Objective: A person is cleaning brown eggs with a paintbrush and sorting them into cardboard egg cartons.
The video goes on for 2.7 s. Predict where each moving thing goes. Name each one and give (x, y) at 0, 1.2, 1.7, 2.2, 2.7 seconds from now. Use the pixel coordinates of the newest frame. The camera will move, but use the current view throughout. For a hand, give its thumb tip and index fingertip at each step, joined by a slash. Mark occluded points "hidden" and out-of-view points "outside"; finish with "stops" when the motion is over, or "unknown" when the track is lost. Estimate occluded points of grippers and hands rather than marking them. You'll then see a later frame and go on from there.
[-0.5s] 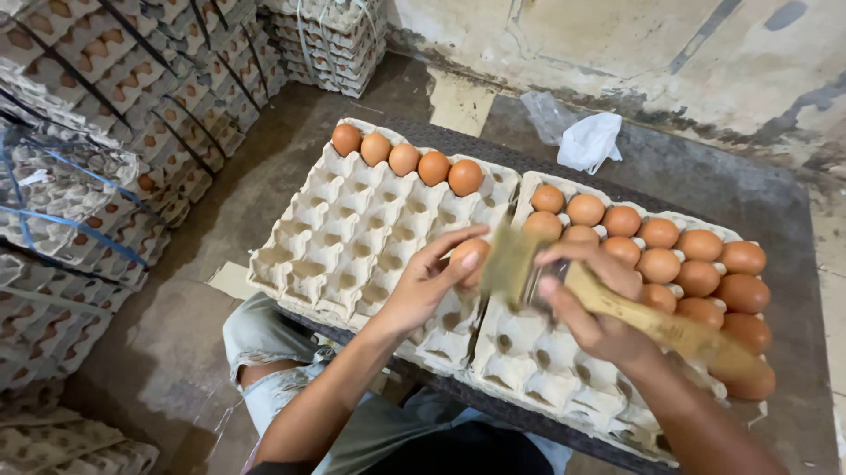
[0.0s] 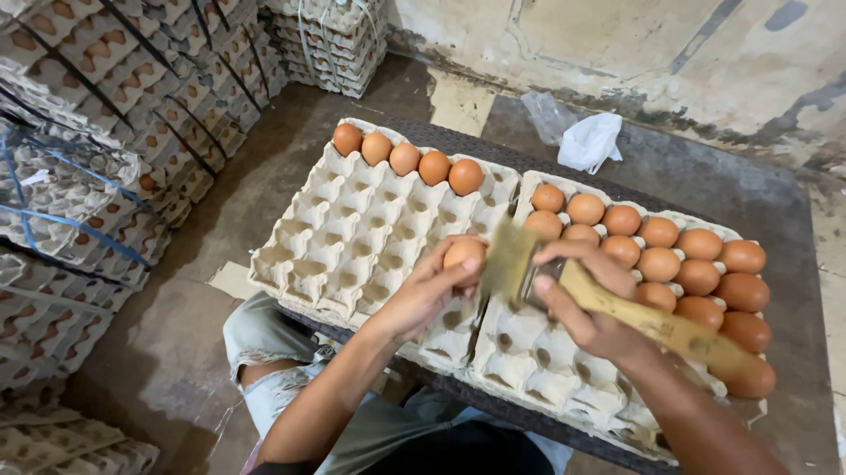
brown egg: (464, 257) (457, 252) (463, 246) (462, 212) (503, 185)
wooden-handled paintbrush: (615, 306) (610, 301) (601, 323) (568, 344) (535, 375)
left hand: (467, 256)/(484, 240) (466, 261)/(452, 228) (464, 253)/(449, 232) (482, 228)/(454, 180) (506, 204)/(509, 173)
right hand: (534, 287)/(529, 265) (537, 291)/(527, 266) (524, 302)/(517, 284) (505, 317)/(487, 303) (487, 337)/(475, 327)

